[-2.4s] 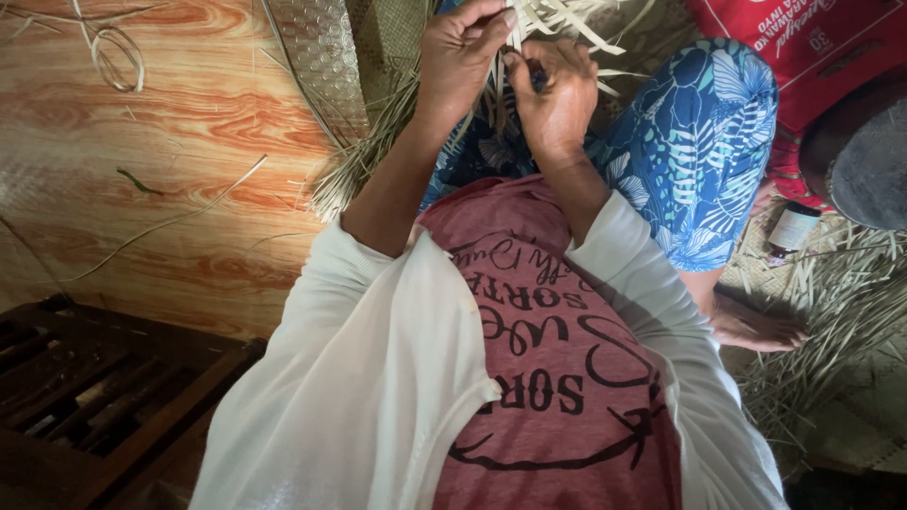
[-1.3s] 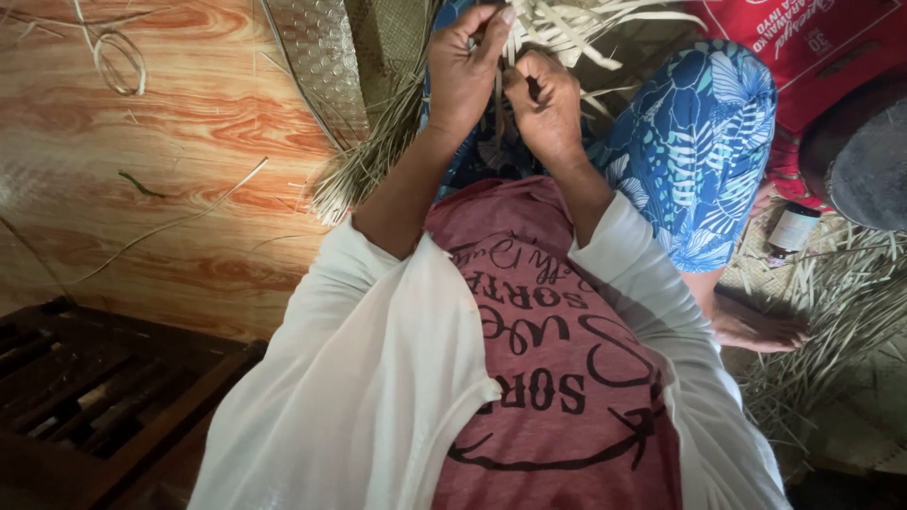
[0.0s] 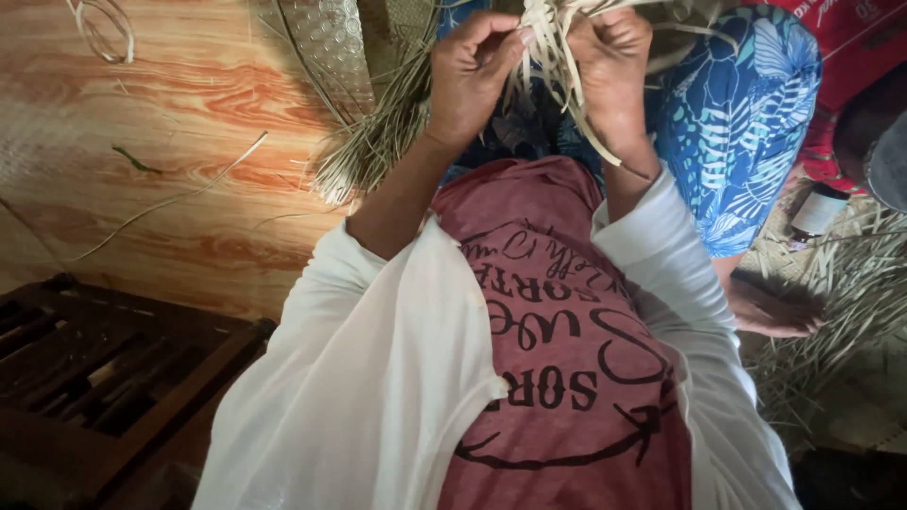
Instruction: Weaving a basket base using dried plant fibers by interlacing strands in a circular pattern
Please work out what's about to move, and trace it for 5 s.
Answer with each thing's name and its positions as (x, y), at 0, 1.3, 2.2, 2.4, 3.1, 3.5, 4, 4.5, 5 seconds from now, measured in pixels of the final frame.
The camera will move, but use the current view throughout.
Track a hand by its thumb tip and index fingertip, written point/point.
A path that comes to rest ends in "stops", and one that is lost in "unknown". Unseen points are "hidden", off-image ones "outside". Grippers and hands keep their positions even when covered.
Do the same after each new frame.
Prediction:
partly woven straw basket: (553, 23) outside (565, 18) (566, 24) (567, 24) (561, 22) (564, 16) outside outside
left hand: (526, 39)/(525, 30) (527, 1)/outside (535, 36)/(530, 30) (540, 39)/(543, 19) (553, 43)/(551, 37) (546, 40)/(543, 38) (539, 26)/(537, 25) outside outside
right hand: (566, 15)/(566, 31) (527, 43)/(522, 53) (601, 22)/(599, 6) (583, 17)/outside (581, 18)/(585, 11) outside/(613, 25) outside/(616, 17) (746, 15)/outside (545, 42)/(554, 30)

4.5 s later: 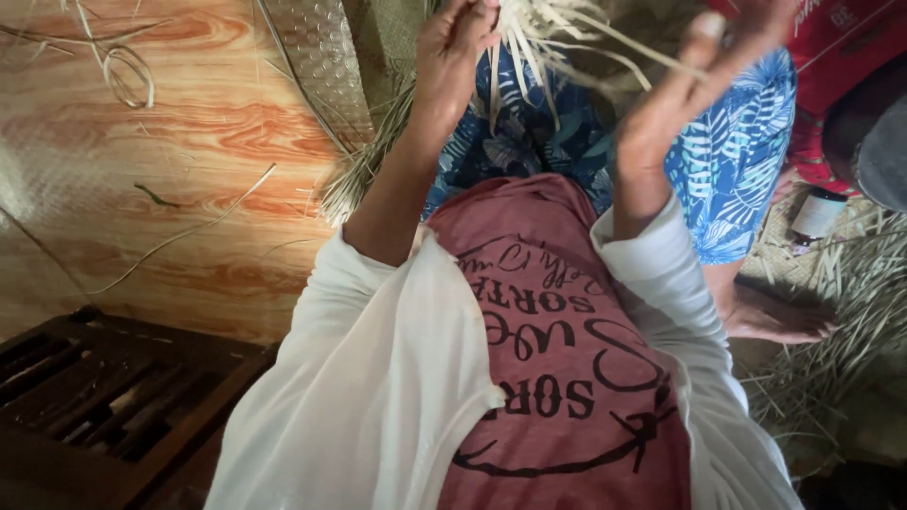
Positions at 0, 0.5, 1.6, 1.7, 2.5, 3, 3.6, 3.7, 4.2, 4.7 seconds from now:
partly woven straw basket: (534, 17) (540, 9) (536, 21) (537, 25) (536, 24) (525, 25) (527, 53) (528, 53) (523, 58) (526, 62)
left hand: (487, 13)/(500, 8) (496, 23)/(498, 1) (496, 18)/(497, 8) (497, 16)/(500, 13) (500, 27)/(501, 20) (492, 31)/(495, 24) (505, 79)/(502, 70) (512, 80)/(504, 70) (506, 91)/(504, 90) (512, 91)/(509, 82)
right hand: (703, 29)/outside (518, 66)/(525, 54) (510, 82)/(513, 88) (507, 88)/(506, 94) (506, 74)/(512, 83) (543, 89)/(528, 84) (541, 60)/(546, 44) (540, 66)/(558, 46) (602, 21)/(608, 28) (560, 53)/(557, 46)

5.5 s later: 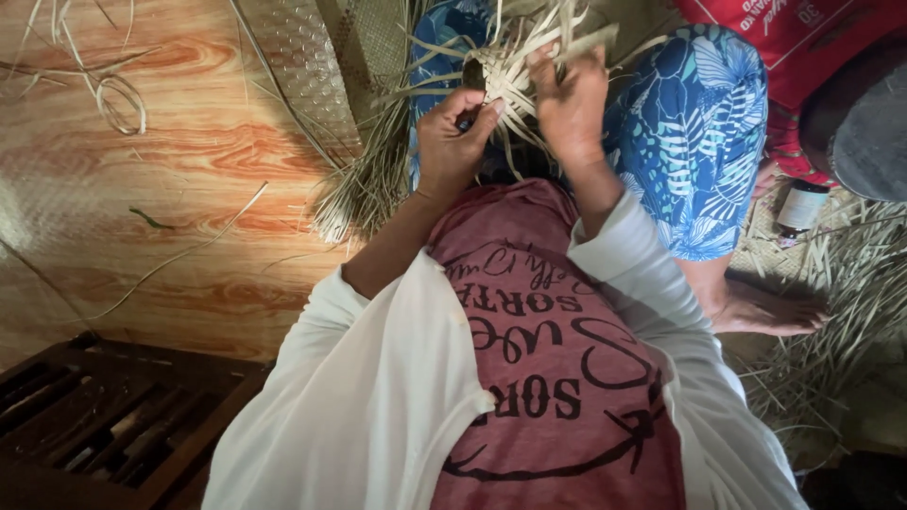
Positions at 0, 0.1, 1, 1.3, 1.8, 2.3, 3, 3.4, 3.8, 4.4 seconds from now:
partly woven straw basket: (507, 74) (509, 72) (515, 70) (525, 64) (506, 39) (503, 30) (508, 34) (510, 46) (508, 66) (512, 64)
left hand: (498, 107)/(494, 107) (499, 106)/(495, 99) (499, 92)/(498, 103) (487, 92)/(490, 54) (462, 63)/(466, 33) (479, 60)/(474, 50) (473, 45)/(474, 30) (469, 53)/(472, 55) (486, 100)/(487, 89) (497, 102)/(495, 94)
right hand: (536, 61)/(534, 77) (541, 63)/(537, 67) (585, 42)/(616, 32) (606, 86)/(602, 80) (491, 94)/(495, 95) (491, 90)/(494, 95) (486, 100)/(490, 110) (497, 117)/(493, 118) (542, 65)/(549, 58) (532, 55)/(531, 57)

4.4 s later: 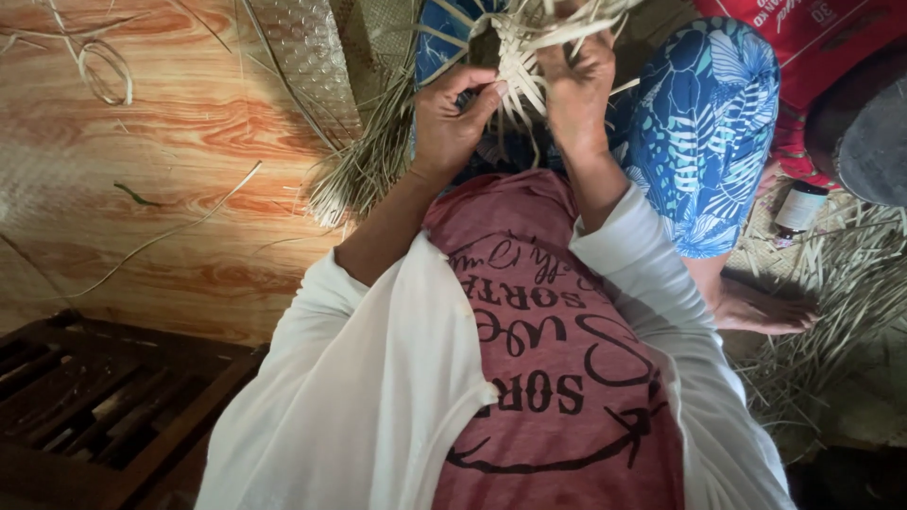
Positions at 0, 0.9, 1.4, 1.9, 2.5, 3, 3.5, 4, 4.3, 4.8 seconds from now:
partly woven straw basket: (519, 51) (517, 27) (521, 17) (523, 22) (513, 18) (520, 18) (523, 24) (520, 40) (512, 52) (512, 53)
left hand: (502, 90)/(500, 82) (483, 31)/(485, 13) (476, 21)/outside (492, 29)/(488, 15) (465, 7)/(479, 13) (491, 27)/(490, 9) (488, 24)/(488, 16) (483, 48)/(485, 35) (486, 78)/(479, 65) (490, 82)/(483, 73)
right hand: (538, 43)/(537, 44) (604, 19)/outside (499, 64)/(504, 54) (503, 77)/(500, 76) (494, 67)/(498, 53) (499, 56)/(504, 59) (493, 72)/(496, 80) (603, 31)/(611, 33) (548, 61)/(538, 23) (535, 58)/(544, 25)

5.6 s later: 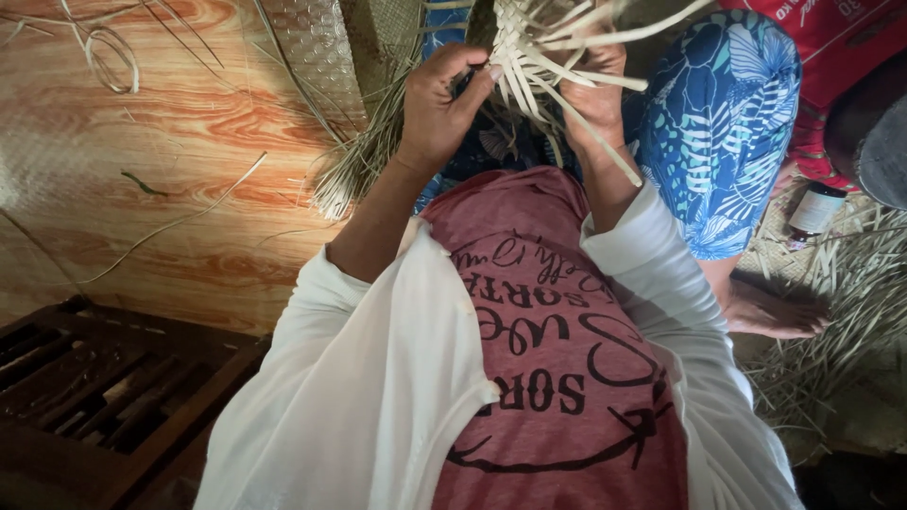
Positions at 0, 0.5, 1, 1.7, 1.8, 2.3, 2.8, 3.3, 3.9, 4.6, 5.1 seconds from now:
partly woven straw basket: (519, 42) (519, 42) (515, 40) (515, 43) (515, 44) (516, 35) (524, 8) (512, 2) (520, 11) (514, 18) (515, 20)
left hand: (500, 74)/(488, 65) (506, 74)/(502, 68) (499, 72)/(497, 73) (497, 76)/(500, 72) (499, 74)/(499, 75) (506, 67)/(504, 66) (481, 24)/(484, 5) (470, 18)/outside (481, 27)/(479, 17) (460, 21)/(471, 44) (464, 20)/(466, 34)
right hand: (537, 50)/(545, 26) (559, 35)/(566, 12) (573, 33)/(576, 13) (543, 33)/(539, 19) (539, 39)/(544, 29) (542, 28)/(540, 20) (721, 19)/outside (502, 57)/(502, 38) (488, 74)/(492, 79) (488, 84)/(490, 86) (486, 99)/(485, 101)

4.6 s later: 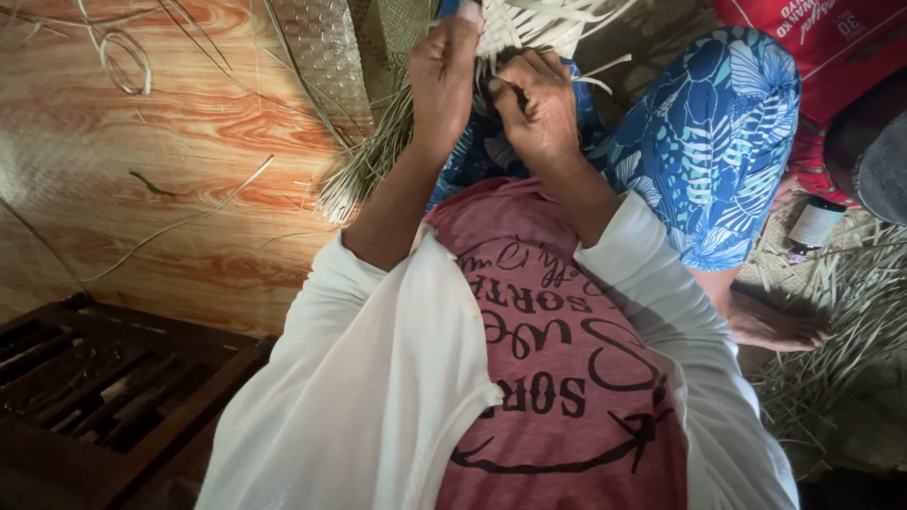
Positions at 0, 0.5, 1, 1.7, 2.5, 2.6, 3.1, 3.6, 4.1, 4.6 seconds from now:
partly woven straw basket: (524, 25) (525, 27) (532, 22) (544, 17) (535, 25) (534, 26) (535, 31) (538, 34) stops
left hand: (472, 26)/(482, 49) (476, 26)/(477, 40) (495, 39)/(498, 25) (504, 43)/(509, 27) (494, 32)/(495, 24) (494, 32)/(496, 25) (503, 43)/(503, 32) (515, 57)/(509, 58) (516, 59)/(516, 54) (516, 67)/(513, 54)
right hand: (497, 89)/(499, 90) (495, 104)/(493, 105) (520, 79)/(514, 73) (520, 63)/(521, 52) (502, 84)/(508, 93) (500, 85)/(508, 95) (532, 95)/(528, 97) (555, 30)/(585, 2) (551, 28)/(561, 18) (564, 19)/(577, 8)

